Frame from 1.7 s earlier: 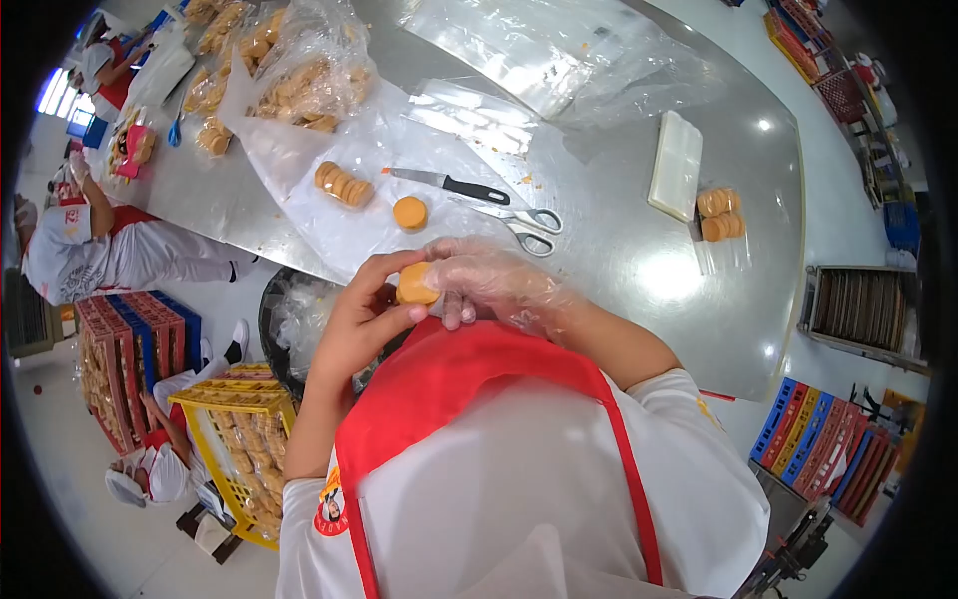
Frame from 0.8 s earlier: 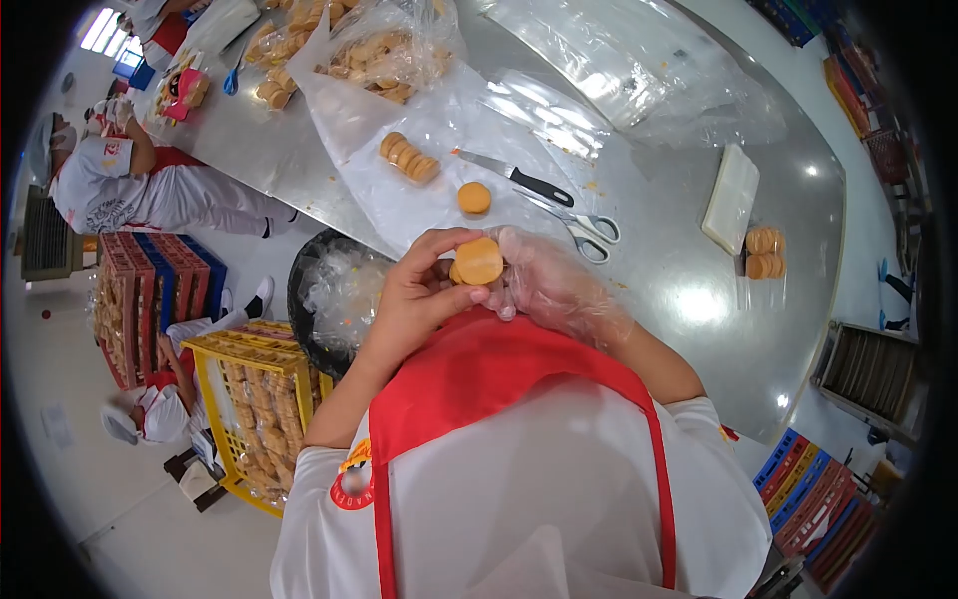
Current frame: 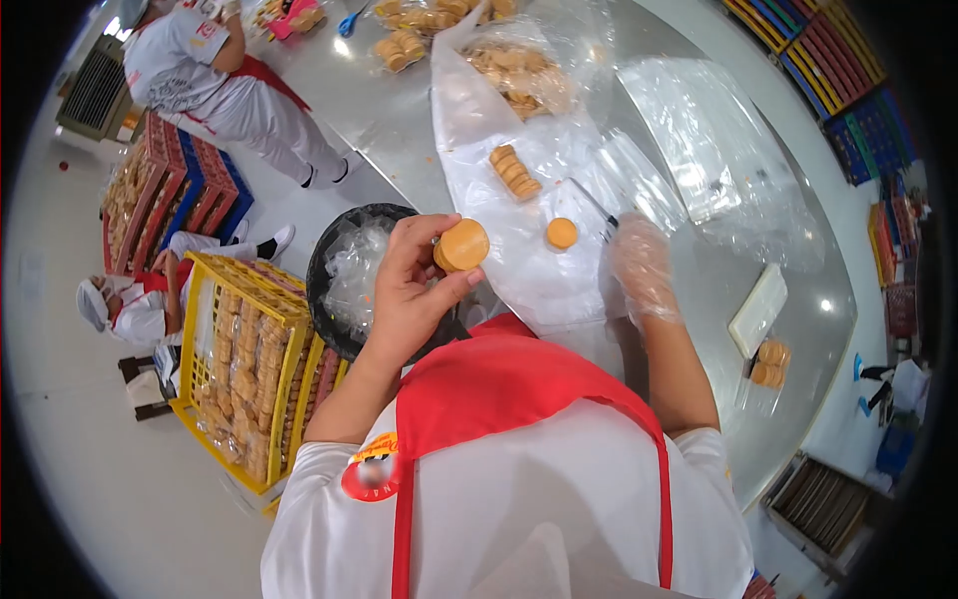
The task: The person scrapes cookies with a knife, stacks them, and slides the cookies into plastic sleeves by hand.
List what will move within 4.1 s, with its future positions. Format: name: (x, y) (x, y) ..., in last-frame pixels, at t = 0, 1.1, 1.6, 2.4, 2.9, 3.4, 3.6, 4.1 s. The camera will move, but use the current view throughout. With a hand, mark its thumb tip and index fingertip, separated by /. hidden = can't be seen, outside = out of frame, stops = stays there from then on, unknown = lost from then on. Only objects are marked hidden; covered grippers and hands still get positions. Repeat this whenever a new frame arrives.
stack of round golden cookies: (461, 246) (343, 310) (346, 308) (349, 306) (350, 305) (353, 303) stops
black-handled knife: (608, 216) (400, 302) (407, 297) (408, 299) (401, 307) (405, 302) (404, 307) (421, 287)
left hand: (477, 278)/(458, 221) (362, 322)/(331, 296) (367, 318)/(335, 292) (369, 317)/(336, 291) (368, 318)/(337, 290) (370, 317)/(339, 289) (371, 317)/(338, 288) (374, 321)/(348, 287)
right hand: (622, 230)/(623, 227) (423, 308)/(411, 297) (428, 307)/(422, 300) (427, 303)/(424, 291) (422, 308)/(419, 296) (428, 305)/(424, 294) (427, 305)/(422, 294) (443, 293)/(442, 286)

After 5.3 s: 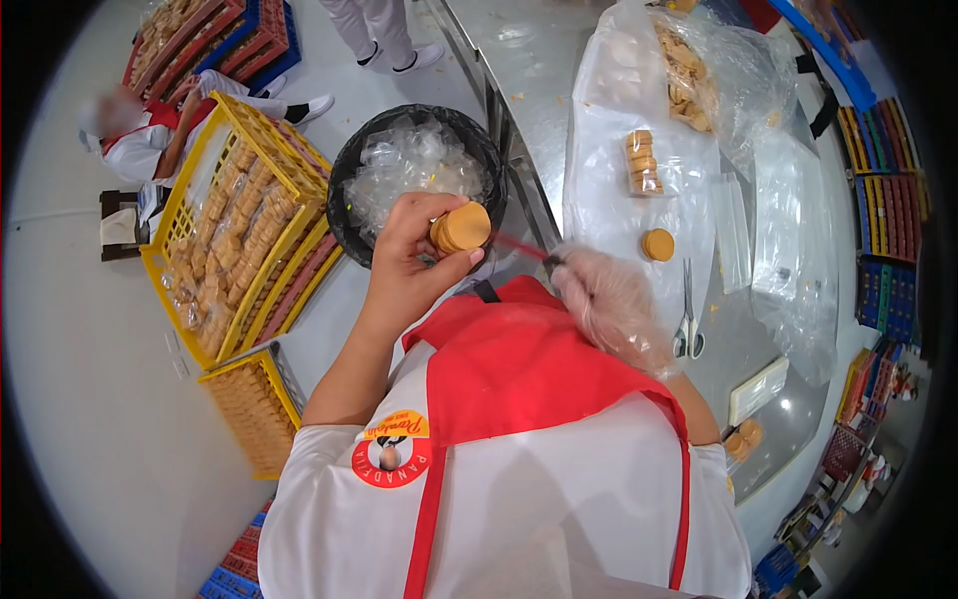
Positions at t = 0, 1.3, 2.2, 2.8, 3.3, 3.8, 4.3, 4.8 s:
stack of round golden cookies: (461, 228) (465, 235) (469, 239) (471, 245) (471, 251) (471, 251) (453, 228) (439, 217)
black-handled knife: (545, 258) (544, 266) (558, 249) (543, 251) (549, 247) (542, 267) (554, 263) (567, 242)
left hand: (472, 256)/(461, 203) (474, 261)/(466, 209) (473, 266)/(468, 214) (477, 278)/(472, 218) (476, 285)/(472, 221) (474, 285)/(471, 224) (465, 262)/(446, 204) (456, 244)/(430, 191)
right hand: (563, 273)/(559, 265) (563, 281)/(561, 270) (573, 264)/(573, 254) (557, 267)/(569, 271) (566, 261)/(580, 267) (559, 281)/(572, 283) (578, 271)/(585, 275) (574, 268)/(584, 272)

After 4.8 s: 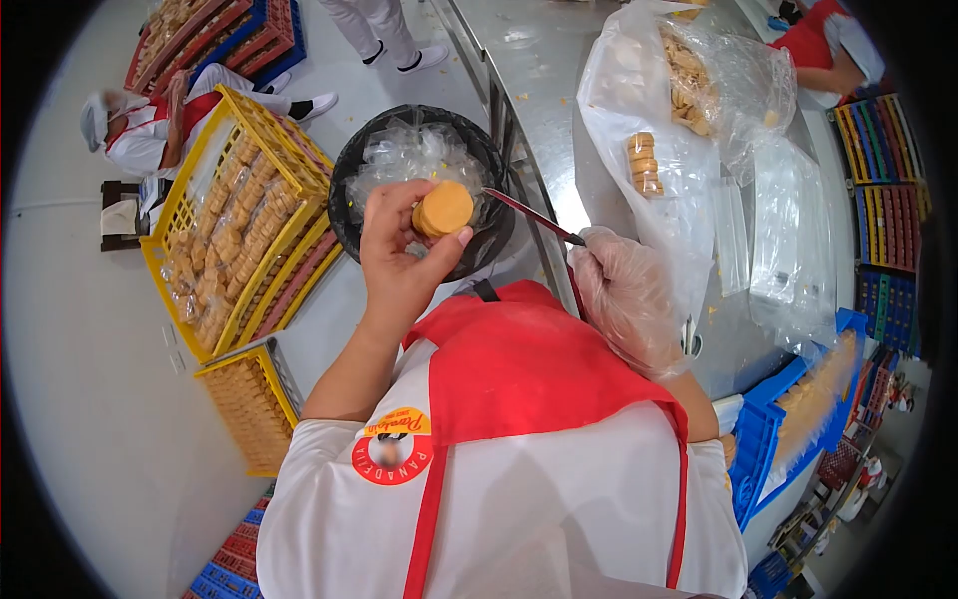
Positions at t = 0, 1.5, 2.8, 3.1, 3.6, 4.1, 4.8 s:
stack of round golden cookies: (443, 210) (512, 224) (596, 121) (592, 123) stops
black-handled knife: (569, 237) (568, 259) (764, 348) (739, 355) (734, 345) stops
left hand: (459, 237)/(435, 183) (506, 258)/(518, 202) (573, 103)/(601, 92) (571, 112)/(593, 98) (570, 110)/(593, 101) (576, 110)/(601, 106) (572, 113)/(603, 106)
right hand: (575, 262)/(584, 267) (593, 272)/(608, 278) (755, 341)/(750, 341) (731, 353)/(727, 351) (725, 346)/(717, 348) (723, 345)/(715, 343) (735, 353)/(723, 345)

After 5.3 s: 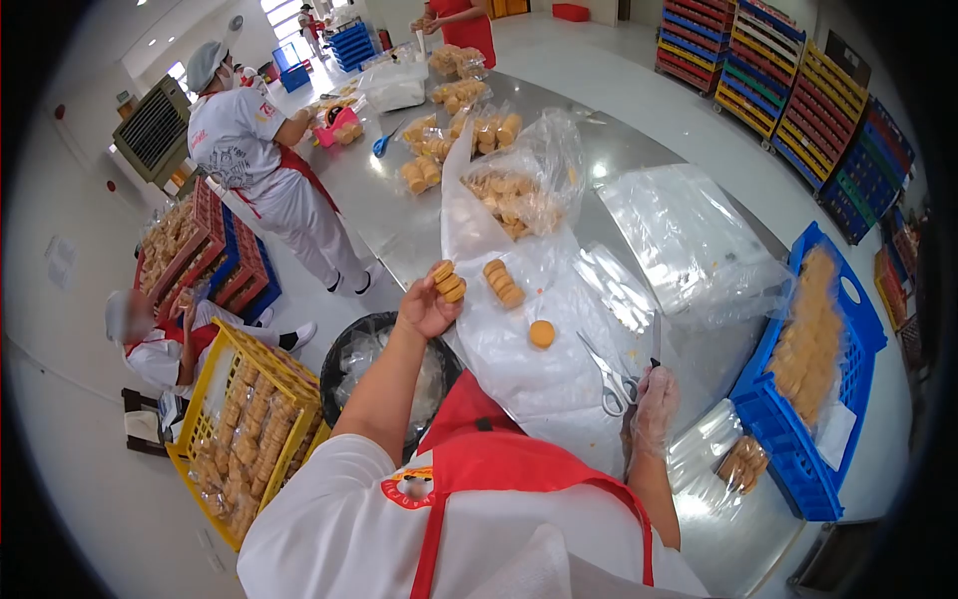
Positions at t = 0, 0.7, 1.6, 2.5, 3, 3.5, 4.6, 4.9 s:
stack of round golden cookies: (448, 282) (448, 281) (451, 283) (482, 304) (442, 314) (426, 316) (540, 347) (549, 346)
black-handled knife: (656, 359) (651, 360) (654, 358) (656, 365) (529, 318) (505, 320) (581, 332) (601, 334)
left hand: (425, 278)/(445, 259) (426, 279)/(447, 260) (427, 280)/(450, 262) (485, 329)/(481, 282) (453, 335)/(440, 298) (439, 337)/(423, 300) (541, 372)/(548, 326) (546, 371)/(555, 327)
right hand: (660, 369)/(645, 379) (657, 370)/(641, 379) (648, 375)/(643, 370) (651, 376)/(655, 359) (547, 347)/(536, 325) (520, 346)/(511, 326) (558, 339)/(558, 310) (554, 356)/(544, 318)

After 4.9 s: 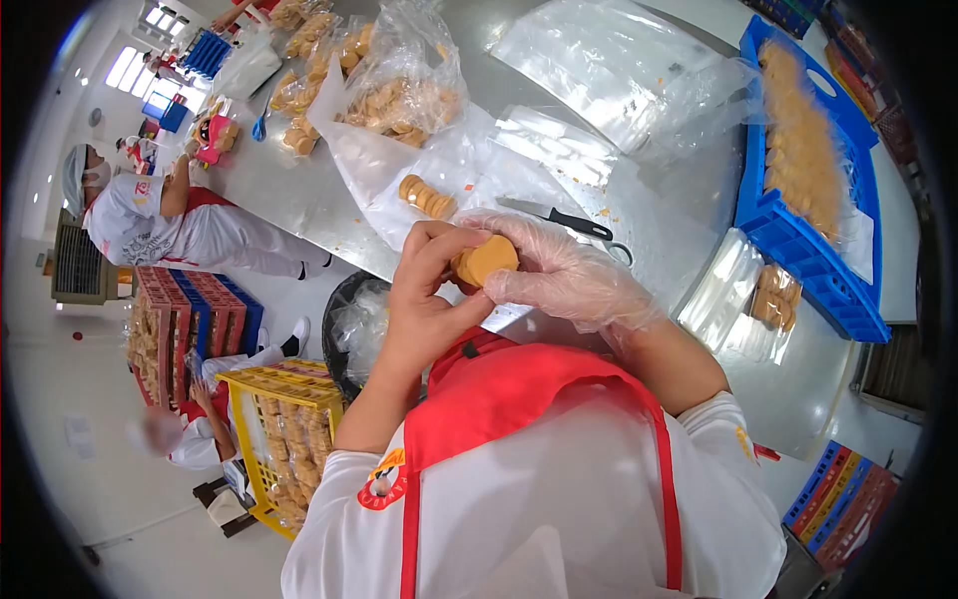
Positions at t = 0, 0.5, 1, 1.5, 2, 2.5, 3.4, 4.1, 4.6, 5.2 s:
stack of round golden cookies: (485, 262) (493, 273) (493, 261) (484, 257) (492, 266) (467, 267) (499, 262) (498, 263) (549, 229) (508, 259)
left hand: (498, 291)/(482, 237) (504, 308)/(495, 245) (501, 294)/(484, 233) (500, 290)/(468, 227) (507, 298)/(480, 237) (483, 295)/(449, 243) (499, 302)/(462, 234) (500, 308)/(465, 250) (485, 334)/(417, 275) (493, 307)/(458, 250)
right hand: (492, 278)/(466, 230) (506, 279)/(476, 229) (522, 245)/(513, 206) (522, 278)/(518, 241) (520, 288)/(519, 251) (598, 230)/(591, 213) (520, 280)/(520, 245) (503, 297)/(519, 241) (547, 250)/(559, 207) (508, 289)/(526, 228)

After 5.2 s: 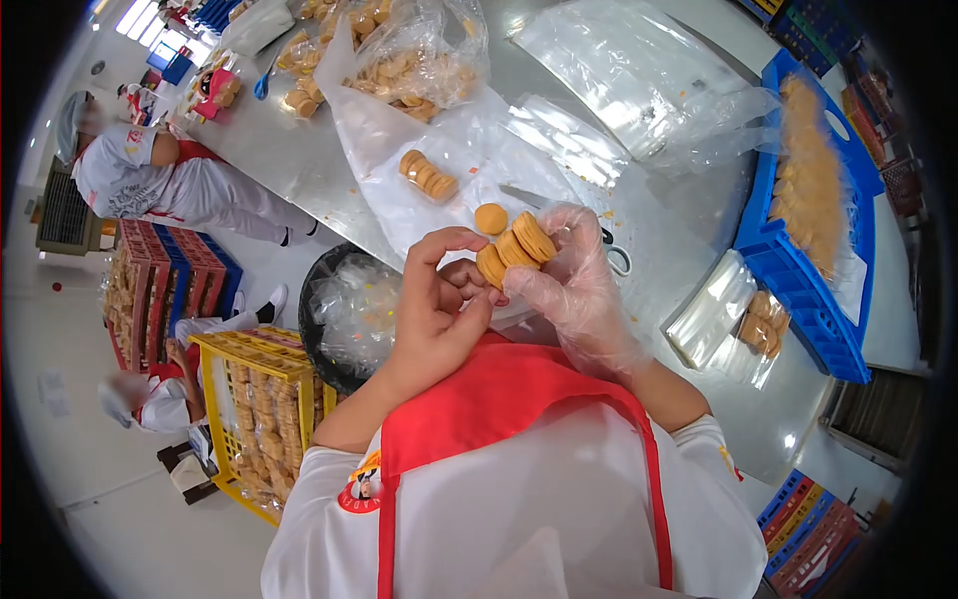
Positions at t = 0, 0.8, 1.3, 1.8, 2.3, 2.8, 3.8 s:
stack of round golden cookies: (516, 250) (533, 240) (527, 240) (517, 250) (469, 395) (422, 421) (392, 457)
left hand: (493, 299)/(464, 234) (425, 339)/(424, 311) (464, 311)/(445, 277) (412, 388)/(414, 396) (391, 381)/(392, 388) (410, 405)/(421, 401) (413, 440)/(425, 438)
right hand: (515, 282)/(540, 220) (562, 224)/(524, 221) (549, 222)/(525, 220) (521, 248)/(514, 225) (478, 423)/(467, 378) (424, 439)/(417, 398) (390, 473)/(393, 441)

